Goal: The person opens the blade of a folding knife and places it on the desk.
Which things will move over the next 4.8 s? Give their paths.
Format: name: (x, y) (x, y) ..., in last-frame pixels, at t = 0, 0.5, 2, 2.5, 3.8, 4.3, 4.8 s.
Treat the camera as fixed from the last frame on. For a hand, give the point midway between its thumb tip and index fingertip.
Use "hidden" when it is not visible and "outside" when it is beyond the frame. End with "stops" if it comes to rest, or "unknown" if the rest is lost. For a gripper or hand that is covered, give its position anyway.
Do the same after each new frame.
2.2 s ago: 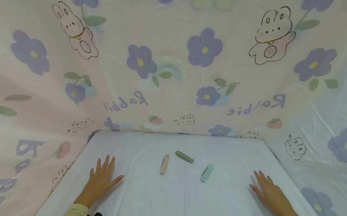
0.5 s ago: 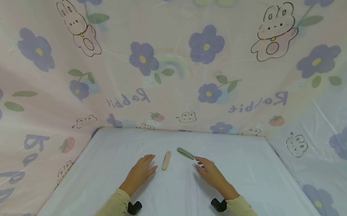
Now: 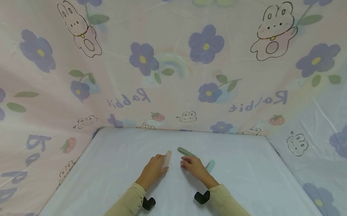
peach-handled folding knife: (167, 160) (168, 159) (169, 158) (177, 162) (185, 169) stops
left hand: (168, 163) (169, 164) (171, 163) (178, 165) (186, 173) stops
right hand: (183, 161) (176, 159) (175, 160) (184, 163) (189, 171) stops

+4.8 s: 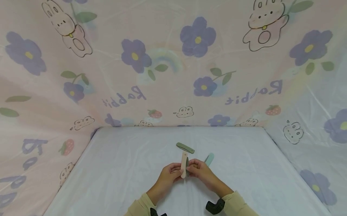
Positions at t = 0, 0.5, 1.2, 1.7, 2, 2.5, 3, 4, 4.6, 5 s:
peach-handled folding knife: (184, 165) (184, 166) (182, 166) (180, 167) (179, 168) (177, 171) (178, 177) (177, 195) (176, 189) (176, 180)
left hand: (185, 169) (184, 170) (182, 171) (178, 171) (176, 171) (173, 174) (173, 180) (171, 196) (170, 190) (168, 178)
right hand: (189, 168) (188, 169) (191, 170) (194, 168) (195, 169) (195, 172) (197, 179) (196, 194) (197, 191) (198, 184)

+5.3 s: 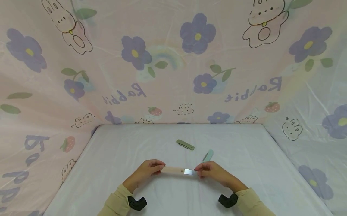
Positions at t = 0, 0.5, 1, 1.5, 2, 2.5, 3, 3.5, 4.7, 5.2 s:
peach-handled folding knife: (176, 171) (174, 165) (171, 159) (169, 155) stops
left hand: (165, 168) (162, 162) (160, 157) (158, 153) (158, 152) (158, 152) (157, 152) (164, 150) (202, 157) (209, 161)
right hand: (198, 174) (196, 166) (193, 160) (190, 157) (191, 156) (192, 155) (193, 156) (199, 153) (220, 157) (216, 161)

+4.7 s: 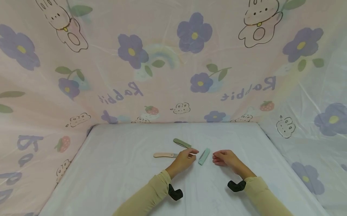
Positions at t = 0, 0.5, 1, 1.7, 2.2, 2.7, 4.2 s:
mint-blue folding knife: (204, 157) (205, 155) (205, 155) (204, 157) (202, 157) (200, 158) (184, 166)
left hand: (199, 155) (206, 159) (206, 159) (205, 160) (202, 159) (200, 161) (187, 160)
right hand: (216, 155) (213, 159) (211, 159) (208, 160) (209, 156) (208, 155) (188, 163)

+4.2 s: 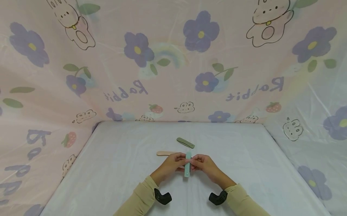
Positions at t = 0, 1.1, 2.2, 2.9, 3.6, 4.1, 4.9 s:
mint-blue folding knife: (188, 165) (185, 167) (179, 167) (177, 170) (175, 166) (174, 162) (173, 158)
left hand: (190, 160) (187, 162) (180, 162) (179, 163) (173, 159) (170, 157) (167, 155)

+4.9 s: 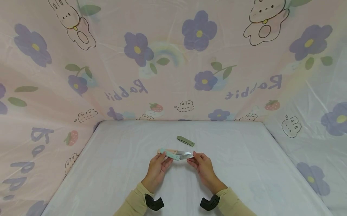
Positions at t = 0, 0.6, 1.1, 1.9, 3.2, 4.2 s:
left hand: (167, 153) (164, 152) (162, 156) (163, 159) (163, 159) (159, 148)

